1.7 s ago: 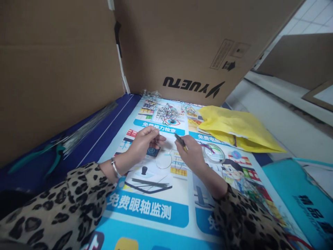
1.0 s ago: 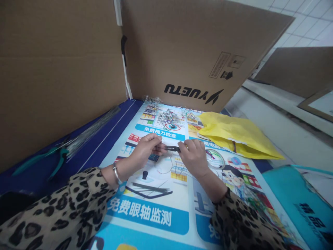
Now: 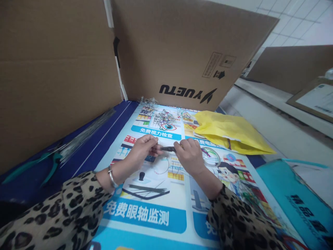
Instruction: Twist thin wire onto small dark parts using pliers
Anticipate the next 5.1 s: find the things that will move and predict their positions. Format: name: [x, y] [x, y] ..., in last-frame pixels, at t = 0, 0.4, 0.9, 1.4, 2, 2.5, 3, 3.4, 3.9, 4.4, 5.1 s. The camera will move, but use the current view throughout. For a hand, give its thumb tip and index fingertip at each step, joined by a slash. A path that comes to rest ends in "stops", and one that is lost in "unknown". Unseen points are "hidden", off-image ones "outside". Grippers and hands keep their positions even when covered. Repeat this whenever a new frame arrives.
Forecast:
right hand: [178, 147]/[176, 145] [178, 147]/[176, 147] [177, 147]/[176, 147] [175, 149]/[177, 153] [173, 155]/[176, 155] [173, 153]/[174, 154] [176, 148]/[176, 147] [175, 149]/[174, 147] [176, 149]/[174, 147] [176, 149]/[173, 148] [175, 150]/[175, 152]

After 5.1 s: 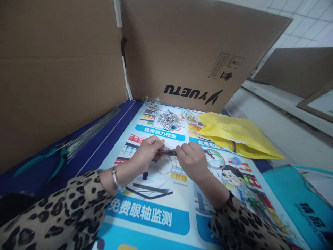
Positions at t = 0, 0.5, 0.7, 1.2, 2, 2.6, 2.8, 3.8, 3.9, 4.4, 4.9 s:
needle-nose pliers with black and yellow handles: [174, 153] [173, 155] [174, 157] [180, 150] [180, 153] [184, 155] stops
left hand: [166, 140]/[162, 146] [166, 144]/[165, 149] [167, 147]/[166, 153] [165, 142]/[165, 147] [166, 146]/[164, 151] [167, 151]/[165, 149] [166, 152]/[164, 152] [165, 148]/[163, 150] [166, 149]/[163, 150] [169, 153]/[170, 154] [169, 151]/[168, 155]
right hand: [180, 150]/[179, 152] [179, 156]/[179, 158] [176, 160]/[178, 160] [177, 153]/[180, 154] [177, 155]/[180, 157] [190, 157]/[189, 158] [191, 156]/[189, 158] [188, 155]/[188, 156] stops

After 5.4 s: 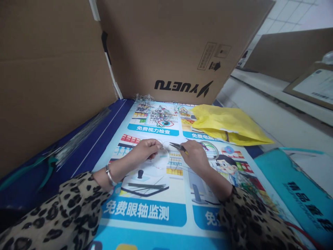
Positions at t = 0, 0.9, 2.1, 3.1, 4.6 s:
needle-nose pliers with black and yellow handles: [181, 147] [176, 150] [176, 148] [176, 150] [176, 154]
right hand: [180, 148]/[181, 148] [180, 150]/[180, 149] [179, 150]/[177, 147] [182, 148]/[180, 147] [174, 156]/[178, 158]

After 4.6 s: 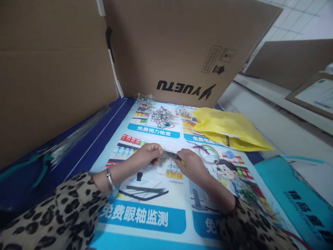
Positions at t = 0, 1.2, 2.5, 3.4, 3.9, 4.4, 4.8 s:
needle-nose pliers with black and yellow handles: [176, 157] [175, 158] [185, 151] [176, 157] stops
right hand: [175, 159]/[179, 161] [181, 157]/[181, 159] [184, 152]/[184, 153] [182, 155]/[183, 159] [176, 163]/[180, 163] [175, 161]/[179, 163] [182, 159]/[182, 159]

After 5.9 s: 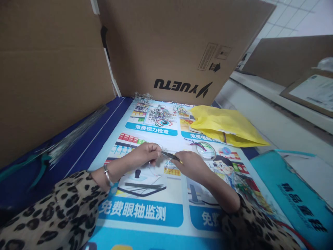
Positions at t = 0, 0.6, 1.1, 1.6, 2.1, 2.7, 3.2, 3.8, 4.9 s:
needle-nose pliers with black and yellow handles: [174, 158] [175, 155] [176, 152] [172, 157] [173, 155] [178, 150] [176, 147] [178, 146] [172, 148]
thin looped wire piece: [161, 156] [161, 154] [158, 148] [159, 150] [159, 150] [163, 153] [165, 157] [165, 156] [164, 159]
left hand: [163, 154]/[160, 157] [163, 152]/[159, 155] [157, 144]/[155, 147] [156, 144]/[156, 146] [156, 145]/[155, 147] [162, 152]/[159, 154] [167, 157]/[162, 161] [164, 153]/[161, 155] [166, 157]/[162, 158]
right hand: [173, 159]/[177, 162] [176, 157]/[180, 159] [168, 155]/[174, 156] [164, 161]/[170, 159] [167, 160]/[172, 158] [171, 153]/[174, 153] [170, 153]/[170, 155] [171, 153]/[173, 155] [166, 155]/[168, 157]

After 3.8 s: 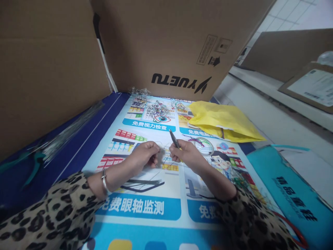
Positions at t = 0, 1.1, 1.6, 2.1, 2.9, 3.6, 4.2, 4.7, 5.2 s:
needle-nose pliers with black and yellow handles: [176, 142] [170, 144] [172, 144] [172, 145] [169, 150] stops
thin looped wire piece: [163, 152] [162, 155] [162, 156] [161, 154] [156, 151] stops
left hand: [162, 149]/[159, 151] [164, 153]/[160, 154] [163, 156]/[161, 160] [160, 156]/[159, 158] [157, 148]/[156, 151] stops
right hand: [170, 148]/[172, 151] [164, 151]/[166, 153] [164, 152]/[166, 153] [166, 150]/[166, 152] [174, 151]/[174, 152] [174, 151]/[174, 152] [173, 151]/[175, 151] [177, 148]/[176, 150] [177, 149]/[175, 151]

